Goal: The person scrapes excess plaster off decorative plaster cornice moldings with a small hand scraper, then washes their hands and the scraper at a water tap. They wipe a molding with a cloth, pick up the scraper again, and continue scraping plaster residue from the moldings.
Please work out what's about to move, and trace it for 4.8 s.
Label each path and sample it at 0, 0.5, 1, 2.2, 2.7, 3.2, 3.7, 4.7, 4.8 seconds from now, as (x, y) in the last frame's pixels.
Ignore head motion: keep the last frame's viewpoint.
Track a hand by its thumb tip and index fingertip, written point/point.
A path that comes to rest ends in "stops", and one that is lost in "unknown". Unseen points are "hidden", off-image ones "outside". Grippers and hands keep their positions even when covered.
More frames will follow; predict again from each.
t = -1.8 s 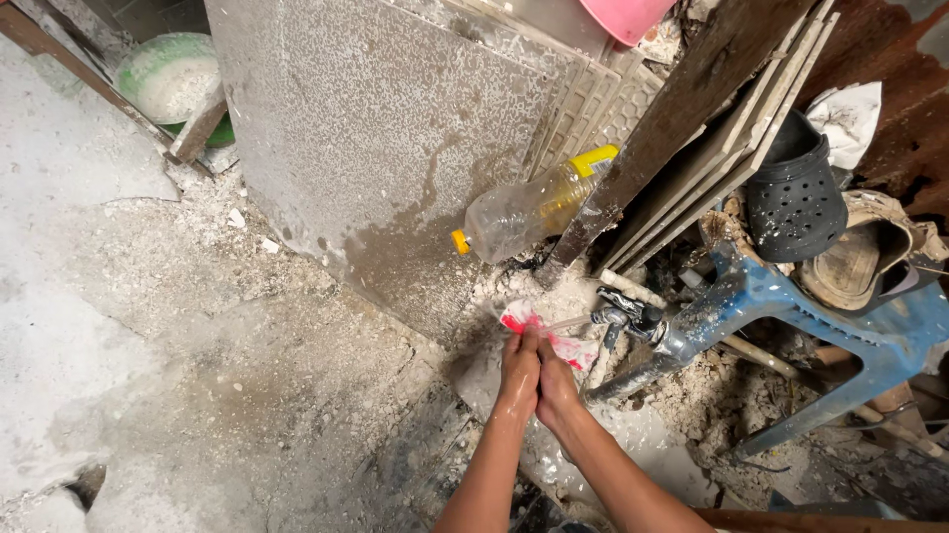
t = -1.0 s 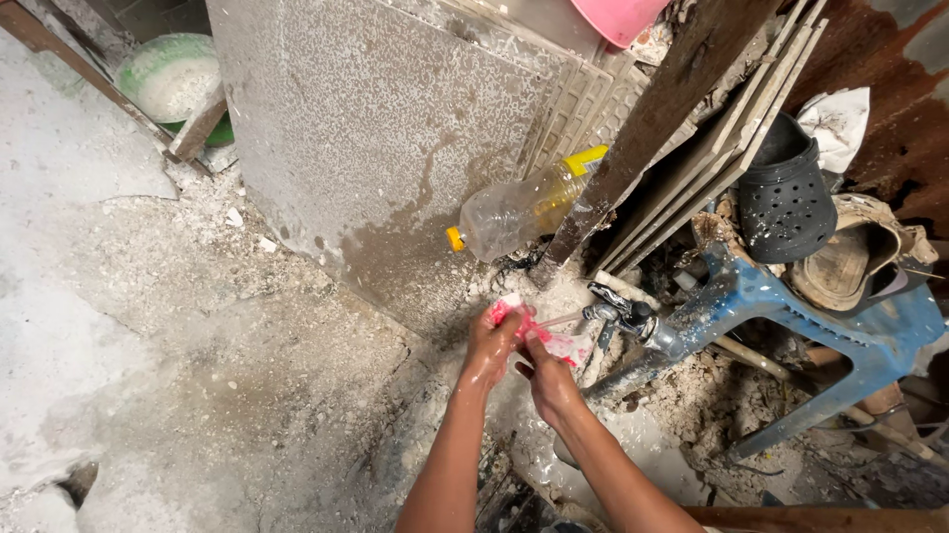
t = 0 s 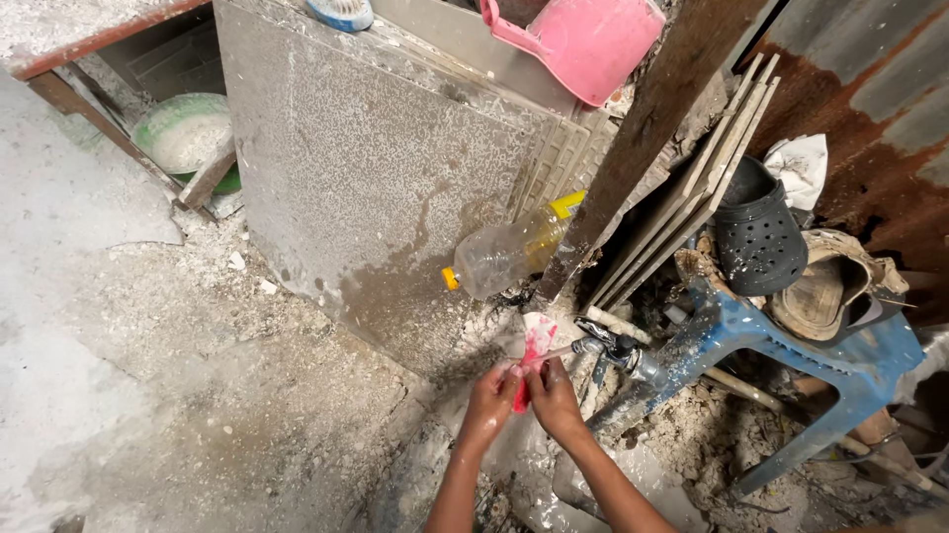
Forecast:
red plastic scraper: (528, 370) (516, 389) (517, 392) (550, 398) (561, 436) (546, 367) (563, 371) (291, 318) (163, 308)
left hand: (520, 365)/(527, 360) (506, 335)/(522, 358) (513, 330)/(525, 344) (554, 366)/(537, 332) (554, 355)/(555, 348) (542, 402)/(534, 367) (537, 341)/(526, 319) (309, 352)/(302, 330) (152, 366)/(158, 348)
right hand: (523, 361)/(523, 355) (517, 388)/(516, 383) (515, 388)/(514, 392) (540, 335)/(516, 314) (540, 318)/(524, 320) (552, 312)/(540, 322) (560, 351)/(544, 347) (254, 308)/(226, 330) (155, 279)/(156, 290)

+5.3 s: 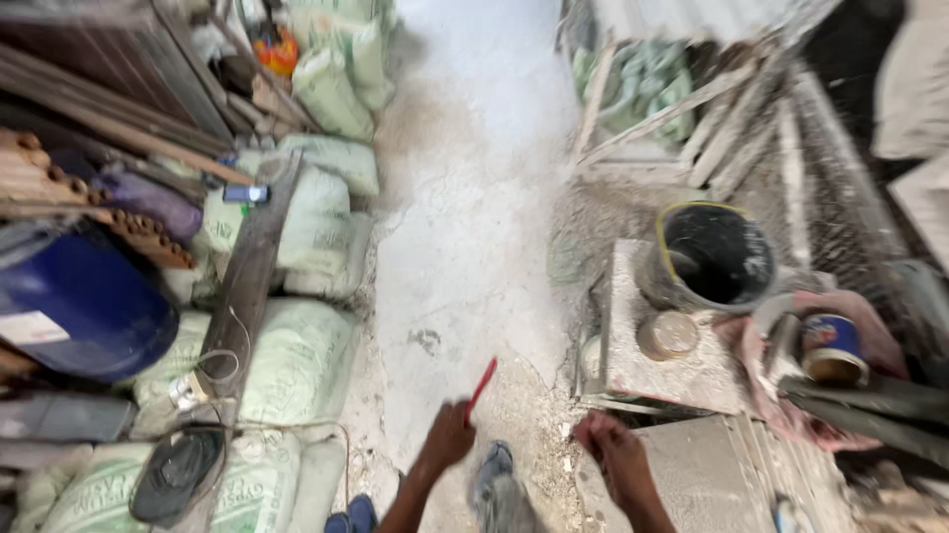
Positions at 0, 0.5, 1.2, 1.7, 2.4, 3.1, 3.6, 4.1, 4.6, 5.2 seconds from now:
red plastic scraper: (480, 389) (454, 189) (509, 40) outside outside outside outside outside stops
left hand: (474, 415)/(474, 386) (456, 182)/(454, 182) (515, 29)/(509, 36) (521, 6)/(519, 16) outside outside outside outside outside outside
right hand: (594, 419)/(583, 416) (577, 188)/(567, 200) (565, 75)/(561, 81) outside outside outside outside outside outside outside

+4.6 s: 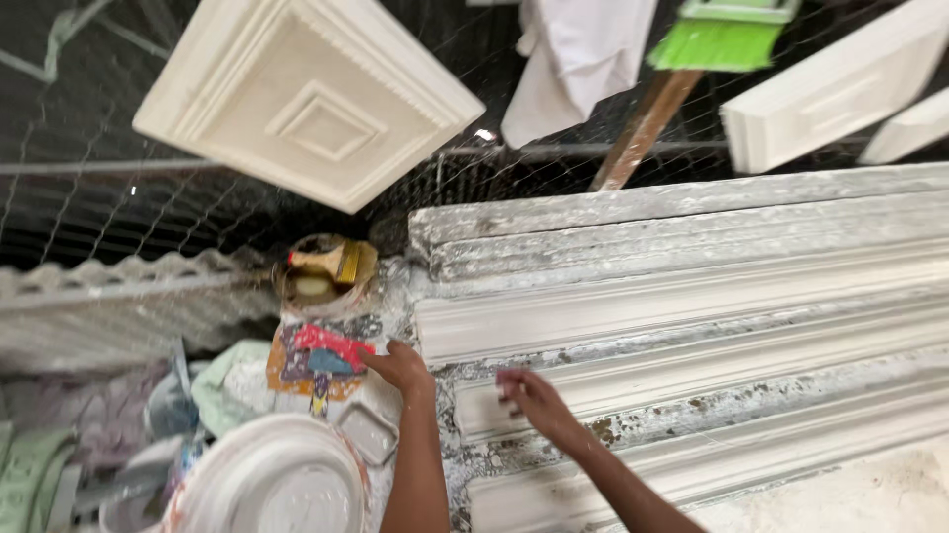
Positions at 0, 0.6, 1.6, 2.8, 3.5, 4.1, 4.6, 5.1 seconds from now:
white cloth: (575, 62) (581, 14) outside outside outside outside outside outside
left hand: (381, 334)/(342, 341) (457, 289)/(452, 269) outside outside outside outside outside outside
right hand: (507, 384)/(500, 378) (592, 73)/(612, 61) outside outside outside outside outside outside

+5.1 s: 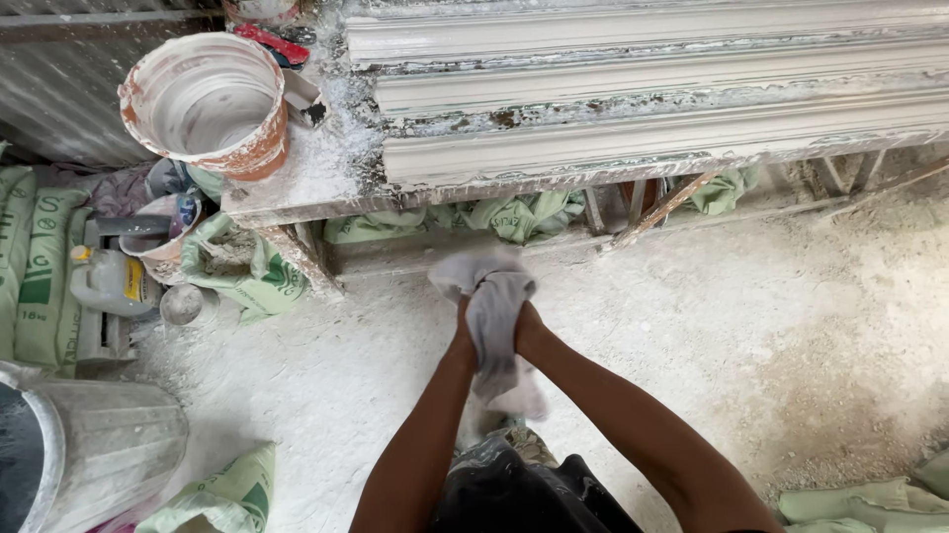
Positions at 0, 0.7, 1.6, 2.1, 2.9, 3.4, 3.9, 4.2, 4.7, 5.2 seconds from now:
white cloth: (492, 323) (506, 344) (496, 313) (482, 307) (494, 304) (496, 277) (466, 137) (436, 25) outside outside
left hand: (507, 262)/(529, 255) (535, 336)/(541, 340) (502, 265)/(511, 249) (531, 344)/(515, 307) (468, 297)/(482, 294) (503, 294)/(519, 301) (460, 124)/(485, 124) outside/(477, 15) outside outside
right hand: (489, 324)/(487, 308) (506, 347)/(489, 325) (489, 284)/(487, 261) (494, 241)/(490, 222) (484, 274)/(490, 241) (497, 260)/(472, 227) (544, 118)/(497, 116) (524, 58)/outside outside outside

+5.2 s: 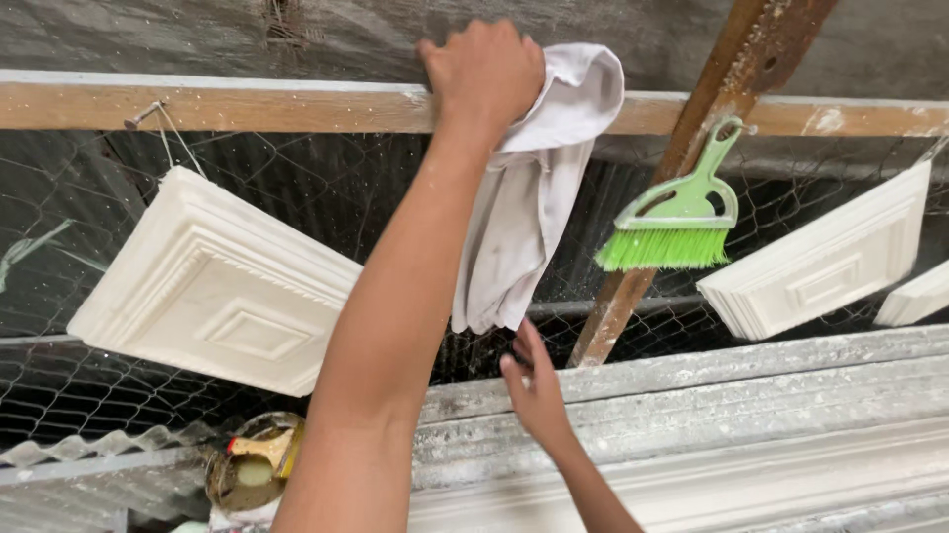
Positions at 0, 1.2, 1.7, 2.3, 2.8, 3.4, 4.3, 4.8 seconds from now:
white cloth: (531, 178) (437, 352) (437, 352) (437, 352) (437, 352) hidden hidden hidden
left hand: (524, 48)/(499, 55) outside outside outside outside outside outside outside
right hand: (506, 358)/(527, 322) outside outside outside outside outside outside outside

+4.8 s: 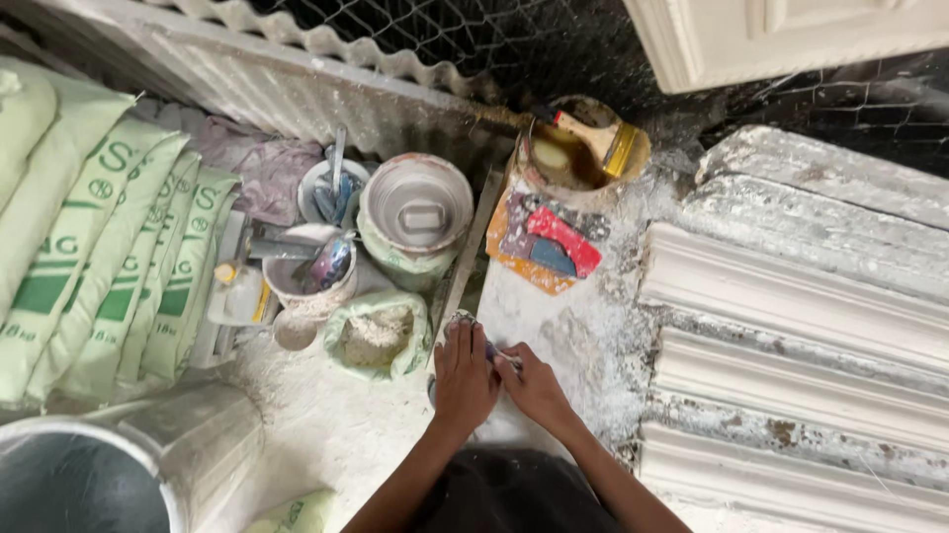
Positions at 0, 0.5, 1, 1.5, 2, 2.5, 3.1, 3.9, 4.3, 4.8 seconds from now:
purple-handled putty knife: (483, 342) (534, 386) (468, 362) (509, 386) (423, 416) (443, 341) (469, 284) (580, 477) (593, 487) (605, 470)
left hand: (495, 369)/(474, 327) (539, 410)/(521, 364) (485, 385)/(458, 352) (509, 407)/(477, 378) (426, 438)/(419, 417) (457, 352)/(455, 337) (468, 311)/(459, 289) (585, 523)/(564, 500) (592, 519)/(582, 492) (593, 509)/(588, 477)
right hand: (503, 361)/(508, 356) (546, 398)/(553, 392) (498, 396)/(485, 366) (533, 417)/(532, 412) (501, 422)/(499, 414) (536, 406)/(532, 397) (600, 418)/(602, 409) (594, 457)/(592, 436) (598, 454)/(589, 436) (629, 447)/(624, 447)

